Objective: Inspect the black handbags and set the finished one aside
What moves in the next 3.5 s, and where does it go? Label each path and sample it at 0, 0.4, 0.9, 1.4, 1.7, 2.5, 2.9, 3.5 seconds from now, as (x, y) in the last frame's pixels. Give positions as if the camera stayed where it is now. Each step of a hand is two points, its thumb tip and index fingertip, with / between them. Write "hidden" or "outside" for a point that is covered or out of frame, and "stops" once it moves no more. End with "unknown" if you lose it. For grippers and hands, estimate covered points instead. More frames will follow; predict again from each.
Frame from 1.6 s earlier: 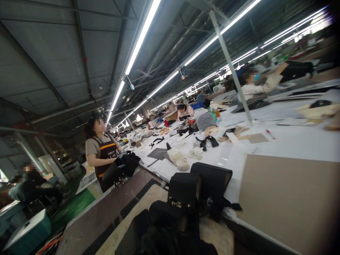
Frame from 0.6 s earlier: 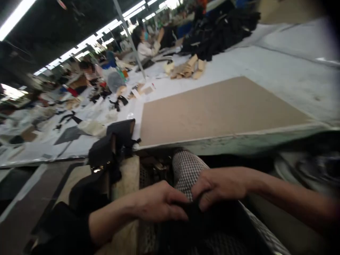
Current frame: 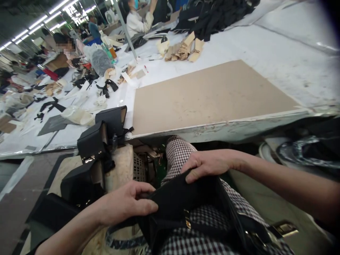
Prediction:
black handbag with gold hardware: (189, 209) (183, 202) (180, 199) (169, 199) (170, 199) (166, 201) (168, 200) (169, 201)
left hand: (156, 209)/(160, 207) (150, 197)/(148, 211) (149, 184)/(147, 198) (145, 185)/(147, 192) (147, 187)/(148, 196) (143, 186)/(143, 185) (144, 185)/(142, 190) (146, 183)/(146, 178)
right hand: (189, 184)/(187, 189) (186, 176)/(180, 179) (175, 182)/(166, 175) (158, 178)/(155, 175) (157, 180)/(157, 178) (161, 181)/(158, 182) (160, 179)/(158, 178) (162, 178)/(160, 179)

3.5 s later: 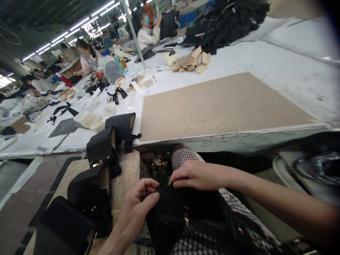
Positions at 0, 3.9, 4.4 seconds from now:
black handbag with gold hardware: (183, 214) (216, 201) (226, 200)
left hand: (158, 192)/(157, 188) (194, 183)/(194, 181) (207, 177)/(198, 180)

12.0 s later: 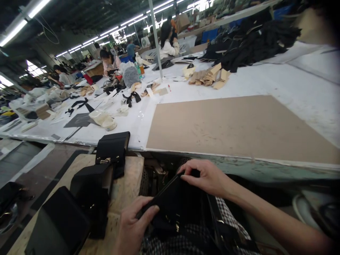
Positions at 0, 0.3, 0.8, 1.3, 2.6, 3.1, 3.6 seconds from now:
black handbag with gold hardware: (178, 209) (177, 208) (197, 216) (199, 213) (220, 220) (222, 219) (217, 215)
left hand: (156, 206)/(157, 202) (156, 200)/(159, 198) (179, 191)/(176, 191) (207, 186)/(192, 189) (212, 191)/(198, 197) (212, 192)/(199, 198) (209, 190)/(199, 195)
right hand: (184, 176)/(188, 179) (186, 174)/(191, 178) (211, 183)/(215, 186) (210, 184)/(215, 188) (237, 193)/(241, 190) (235, 186)/(243, 191) (240, 185)/(250, 192)

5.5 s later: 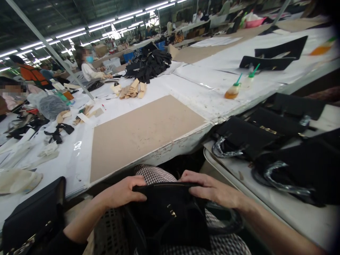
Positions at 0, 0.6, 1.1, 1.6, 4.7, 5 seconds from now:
black handbag with gold hardware: (167, 216) (164, 210) (166, 214) (168, 221) (139, 210) (137, 217)
right hand: (190, 190)/(181, 188) (179, 187)/(182, 192) (179, 186)/(180, 192) (159, 194)/(170, 196) (178, 161)/(176, 161) (142, 195)/(141, 189)

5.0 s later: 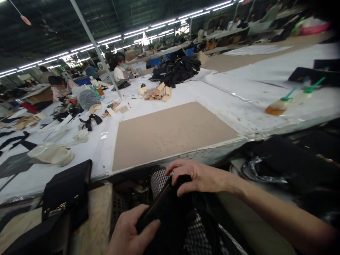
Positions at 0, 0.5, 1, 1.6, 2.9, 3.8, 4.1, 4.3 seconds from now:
black handbag with gold hardware: (170, 216) (156, 220) (156, 220) (158, 224) (193, 207) (218, 213) (217, 212) (215, 214)
left hand: (160, 220)/(157, 225) (142, 210)/(148, 208) (149, 203)/(151, 203) (138, 215)/(135, 221) (179, 196)/(172, 193) (185, 202)/(181, 205) (189, 204)/(187, 208) (191, 206)/(188, 208)
right hand: (178, 195)/(175, 189) (166, 183)/(169, 185) (166, 183)/(162, 179) (167, 188)/(163, 184) (223, 225)/(198, 196) (231, 209)/(221, 188) (233, 205)/(231, 200) (233, 209)/(222, 207)

